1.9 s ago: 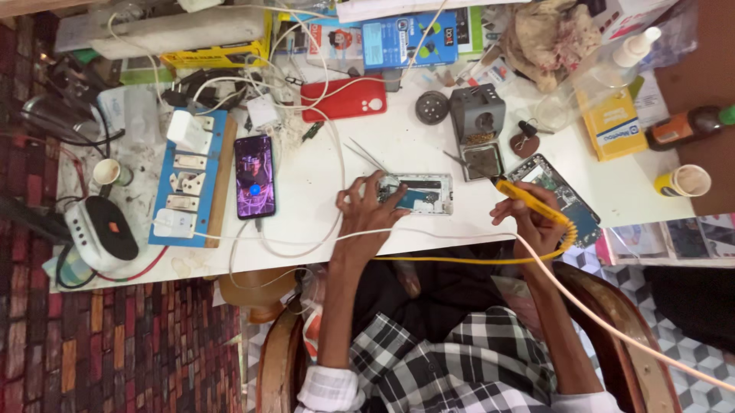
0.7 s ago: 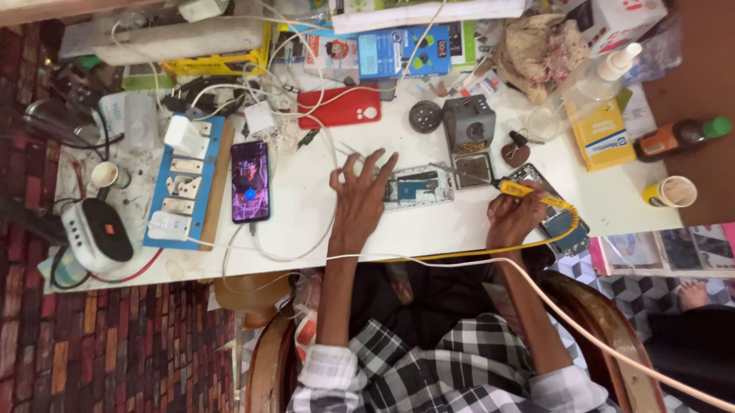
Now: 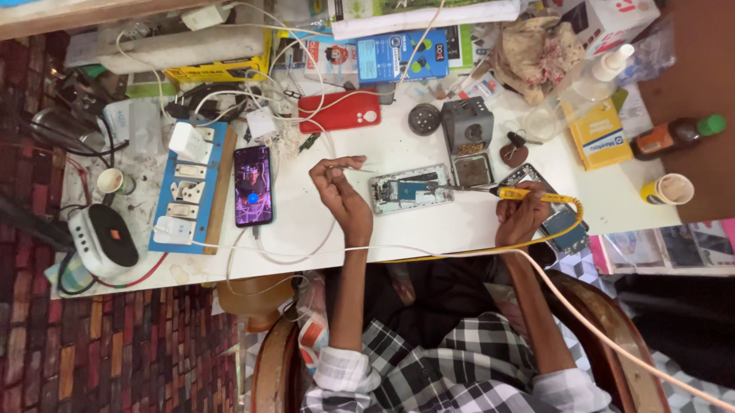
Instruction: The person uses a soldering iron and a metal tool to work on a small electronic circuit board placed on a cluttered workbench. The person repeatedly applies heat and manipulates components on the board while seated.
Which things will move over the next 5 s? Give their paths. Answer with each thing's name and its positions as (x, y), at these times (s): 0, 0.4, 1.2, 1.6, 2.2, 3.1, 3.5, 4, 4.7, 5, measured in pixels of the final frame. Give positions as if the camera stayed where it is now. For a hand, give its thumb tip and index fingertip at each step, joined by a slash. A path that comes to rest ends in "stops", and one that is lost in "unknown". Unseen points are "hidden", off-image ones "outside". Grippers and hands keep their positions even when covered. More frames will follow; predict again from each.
metal tweezers: (354, 169) (364, 182) (366, 192) (362, 194) (364, 194) (360, 191) (378, 184) (374, 187) stops
left hand: (338, 167)/(342, 164) (349, 171)/(354, 170) (354, 188)/(364, 186) (352, 186)/(361, 188) (352, 186)/(361, 188) (344, 183)/(351, 178) (370, 172)/(379, 171) (365, 179)/(373, 177) (362, 180)/(373, 180) (359, 180)/(370, 183)
right hand: (546, 190)/(518, 191) (539, 189)/(515, 193) (544, 182)/(527, 191) (537, 185)/(505, 177) (535, 182)/(522, 192) (519, 183)/(509, 191) (512, 180)/(503, 193) (522, 179)/(511, 189) stops

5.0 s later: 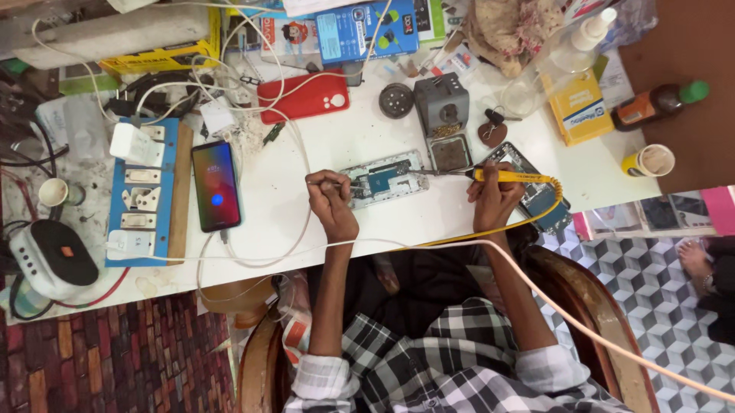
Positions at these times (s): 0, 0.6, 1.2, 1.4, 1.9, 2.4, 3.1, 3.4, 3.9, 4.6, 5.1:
metal tweezers: (339, 188) (337, 184) (336, 186) (334, 185) (333, 184) (331, 184) (335, 185) (343, 180) (347, 178) (354, 166) (339, 165)
left hand: (324, 179)/(336, 180) (322, 182)/(336, 178) (326, 183)/(337, 180) (321, 183)/(332, 182) (323, 180)/(335, 180) (319, 178)/(330, 175) (322, 179)/(334, 176) (324, 172)/(338, 169) (333, 169)/(347, 168) (339, 155)/(353, 153) (343, 157)/(355, 161)

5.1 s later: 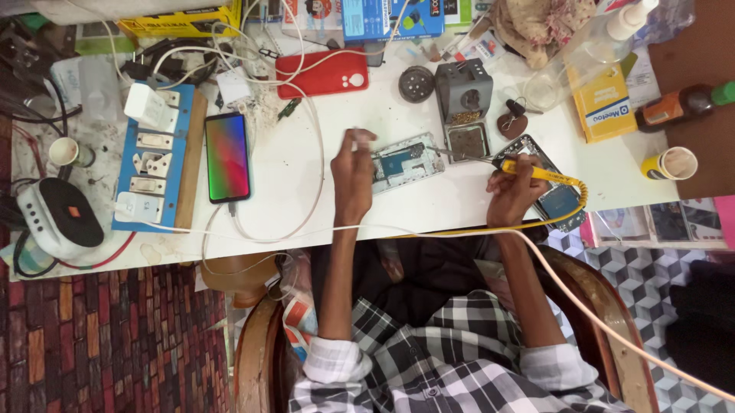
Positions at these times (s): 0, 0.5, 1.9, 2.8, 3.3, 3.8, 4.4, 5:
metal tweezers: (361, 142) (364, 157) (380, 160) (394, 152) (388, 152) (386, 163) stops
left hand: (365, 134)/(376, 140) (373, 161)/(360, 160) (373, 139)/(384, 136) (379, 141)/(384, 141) (373, 141)/(378, 141) (382, 155)/(395, 164) (383, 157)/(399, 161) (374, 156)/(390, 159)
right hand: (528, 153)/(514, 161) (536, 154)/(521, 163) (525, 160)/(516, 164) (519, 157)/(511, 167) (520, 158)/(509, 169) (512, 154)/(506, 169) stops

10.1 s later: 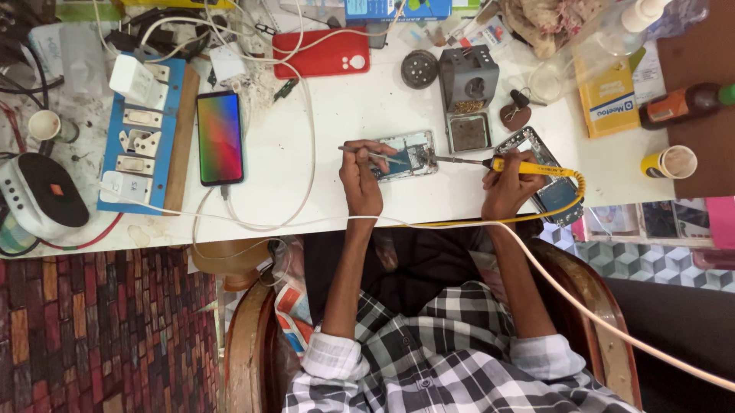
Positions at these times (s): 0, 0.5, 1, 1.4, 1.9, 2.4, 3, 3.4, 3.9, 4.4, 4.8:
metal tweezers: (372, 155) (376, 147) (380, 148) (386, 153) (389, 147) (383, 151) (382, 151) (379, 156) (375, 155) (376, 156) (382, 153)
left hand: (362, 146)/(380, 148) (373, 139)/(378, 122) (379, 142)/(393, 143) (375, 147)/(395, 147) (386, 143)/(404, 136) (373, 145)/(393, 153) (380, 144)/(397, 151) (379, 147)/(396, 149) (376, 146)/(358, 118) (370, 147)/(371, 129) (376, 147)/(390, 150)

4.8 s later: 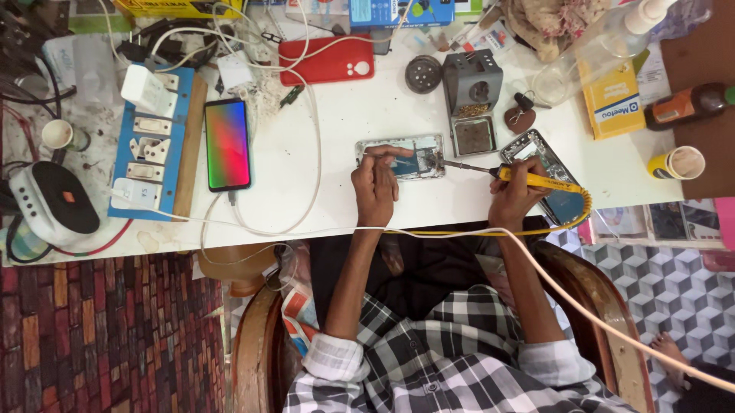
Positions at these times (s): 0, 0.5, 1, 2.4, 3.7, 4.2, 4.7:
metal tweezers: (388, 159) (385, 162) (381, 163) (364, 145) hidden hidden hidden
blue circuit board: (405, 165) (405, 165) (405, 165) (405, 165) (628, 235) (671, 272) (705, 293)
left hand: (382, 154)/(397, 156) (382, 157)/(396, 157) (383, 157)/(396, 155) (369, 136)/(382, 128) (618, 213)/(606, 226) (675, 262)/(643, 269) (698, 278)/(669, 283)

